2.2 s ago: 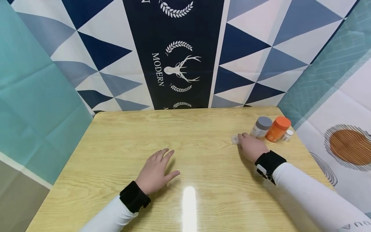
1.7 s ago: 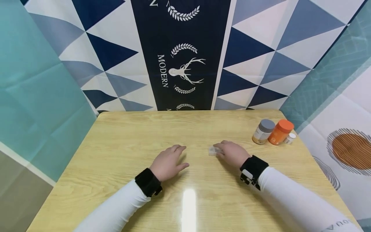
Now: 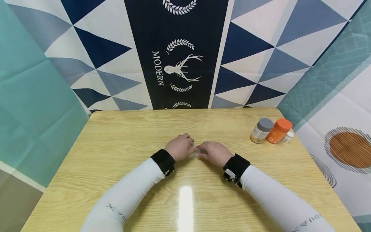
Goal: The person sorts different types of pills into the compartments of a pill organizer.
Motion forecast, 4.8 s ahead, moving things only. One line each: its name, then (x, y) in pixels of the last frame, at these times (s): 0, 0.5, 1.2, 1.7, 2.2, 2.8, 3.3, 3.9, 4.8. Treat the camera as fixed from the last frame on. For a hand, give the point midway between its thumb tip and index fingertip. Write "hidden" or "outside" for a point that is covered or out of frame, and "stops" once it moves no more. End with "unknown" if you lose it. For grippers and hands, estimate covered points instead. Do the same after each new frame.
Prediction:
gray pill bottle with white and yellow label: (260, 132) (260, 132) (260, 132) (257, 135) (250, 142) (203, 162) (196, 162) stops
gray bottle cap with orange inside: (265, 124) (265, 124) (265, 124) (263, 124) (255, 132) (205, 156) (198, 155) stops
left hand: (202, 146) (203, 152) (193, 161) (186, 162) (186, 158) (208, 159) (206, 162) stops
right hand: (203, 152) (203, 152) (240, 134) (269, 123) (258, 131) (206, 157) (200, 156) (202, 155) (199, 152)

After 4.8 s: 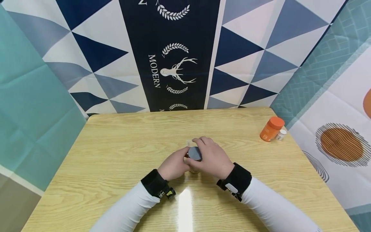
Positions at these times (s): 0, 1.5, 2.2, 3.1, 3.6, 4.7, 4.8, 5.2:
clear plastic pill organizer: (189, 144) (189, 144) (189, 144) (189, 144) (189, 144) (200, 149) stops
gray pill bottle with white and yellow label: (193, 163) (193, 163) (196, 161) (196, 161) (191, 158) (178, 151) stops
gray bottle cap with orange inside: (195, 153) (194, 153) (223, 148) (232, 151) stops
left hand: (202, 159) (202, 159) (205, 160) (204, 160) (201, 158) (184, 151) stops
right hand: (196, 151) (198, 155) (227, 150) (236, 151) (231, 147) (199, 152) stops

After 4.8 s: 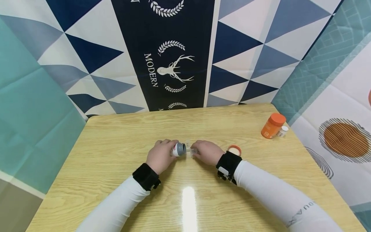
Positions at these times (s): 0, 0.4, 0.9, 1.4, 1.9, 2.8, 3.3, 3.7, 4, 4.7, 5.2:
gray pill bottle with white and yellow label: (177, 150) (178, 151) (179, 150) (181, 150) (182, 150) (185, 150) stops

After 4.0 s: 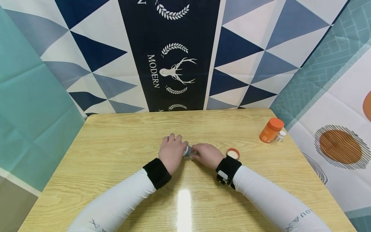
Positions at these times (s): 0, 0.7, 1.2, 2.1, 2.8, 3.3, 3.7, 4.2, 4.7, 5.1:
gray pill bottle with white and yellow label: (186, 151) (186, 150) (186, 151) (181, 151) (179, 150) (184, 152) (194, 158) (196, 161) stops
gray bottle cap with orange inside: (232, 154) (232, 154) (232, 154) (232, 154) (232, 154) (232, 154) (231, 153) (230, 153) (221, 152) (205, 149)
left hand: (189, 148) (188, 147) (189, 147) (183, 147) (183, 148) (192, 152) (202, 156) (204, 158) (205, 159) (207, 160)
right hand: (198, 157) (197, 157) (198, 157) (197, 156) (197, 156) (201, 152) (223, 147) (230, 153) (222, 152) (212, 153)

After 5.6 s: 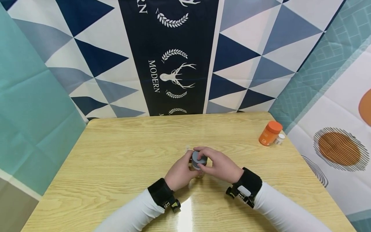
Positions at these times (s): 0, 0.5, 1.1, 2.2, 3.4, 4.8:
right hand: (205, 163) (203, 162) (198, 156) (204, 157) stops

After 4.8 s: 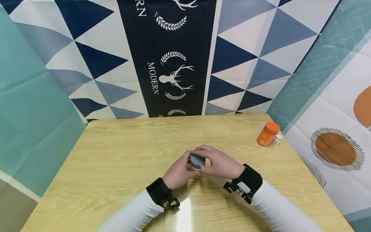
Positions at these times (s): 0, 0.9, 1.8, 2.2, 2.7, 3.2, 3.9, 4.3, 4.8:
gray pill bottle with white and yellow label: (196, 166) (195, 166) (195, 167) (196, 166) (196, 167) (229, 155) (248, 137) (248, 137) (251, 135)
gray bottle cap with orange inside: (198, 159) (197, 159) (197, 159) (197, 160) (199, 161) (233, 146) (251, 129) (251, 128) (255, 127)
left hand: (206, 163) (205, 162) (206, 161) (206, 161) (206, 163) (192, 160) unknown
right hand: (201, 159) (200, 158) (200, 160) (199, 159) (201, 160) (235, 146) (256, 130) (256, 129) (220, 148)

